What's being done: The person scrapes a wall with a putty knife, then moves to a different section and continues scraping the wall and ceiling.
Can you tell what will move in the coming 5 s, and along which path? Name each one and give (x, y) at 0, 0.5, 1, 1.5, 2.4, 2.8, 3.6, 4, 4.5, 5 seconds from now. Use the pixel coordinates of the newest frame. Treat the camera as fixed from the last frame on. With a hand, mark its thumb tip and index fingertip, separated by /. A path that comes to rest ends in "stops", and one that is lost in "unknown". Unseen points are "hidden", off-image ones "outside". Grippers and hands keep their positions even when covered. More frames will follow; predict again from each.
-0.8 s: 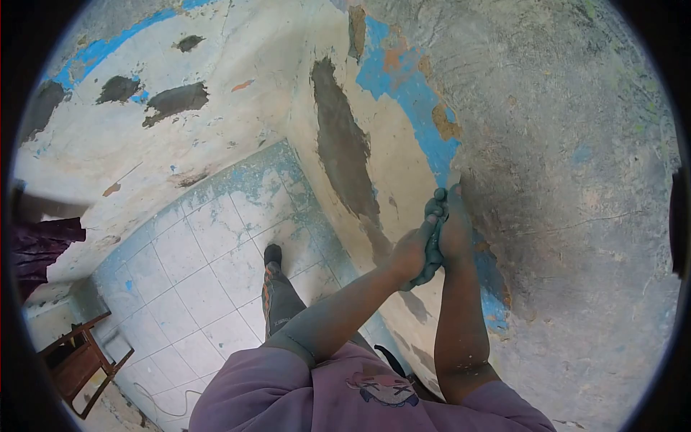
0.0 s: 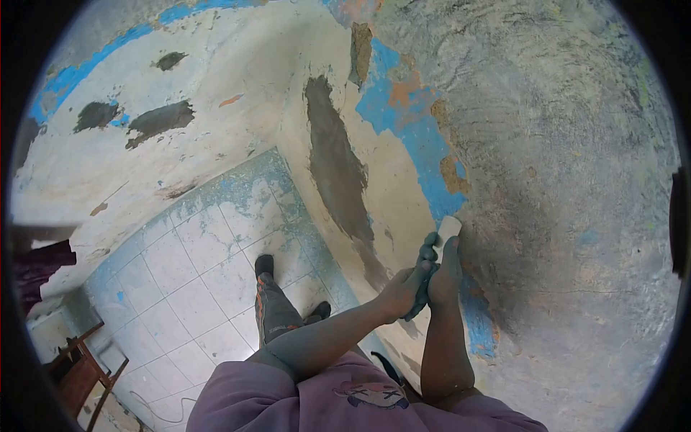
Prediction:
metal putty knife: (443, 240) (454, 277) (459, 255) (463, 258) (457, 258) (449, 255) (440, 254) (436, 248) (430, 236) (444, 274)
left hand: (425, 256)/(432, 281) (452, 285)/(454, 286) (455, 247)/(458, 262) (463, 250)/(468, 275) (452, 241)/(464, 267) (450, 239)/(461, 268) (441, 242)/(443, 268) (435, 232)/(436, 256) (430, 225)/(434, 247) (446, 273)/(446, 286)
right hand: (455, 237)/(429, 241) (438, 308)/(453, 286) (463, 293)/(450, 278) (469, 292)/(454, 288) (455, 291)/(444, 293) (442, 288)/(431, 293) (432, 282)/(420, 275) (426, 272)/(417, 266) (427, 264)/(415, 277) (453, 300)/(438, 309)

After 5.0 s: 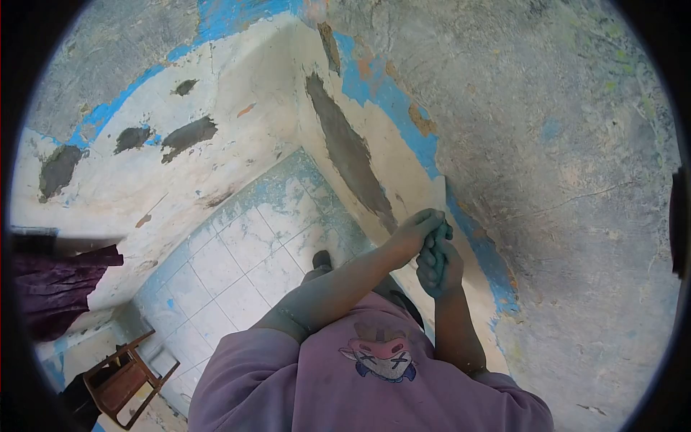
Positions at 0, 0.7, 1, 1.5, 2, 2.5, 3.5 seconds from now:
metal putty knife: (437, 214) (432, 205) (423, 187) (426, 201) (415, 219) (426, 197) (430, 195)
left hand: (440, 214)/(446, 229) (432, 193)/(433, 216) (420, 175)/(425, 200) (426, 191)/(423, 214) (409, 233)/(416, 241) (409, 225)/(414, 241) (408, 229)/(412, 247)
right hand: (449, 238)/(434, 248) (434, 224)/(414, 237) (418, 211)/(401, 215) (425, 221)/(402, 227) (420, 218)/(412, 212) (439, 182)/(411, 185) (439, 186)/(417, 192)

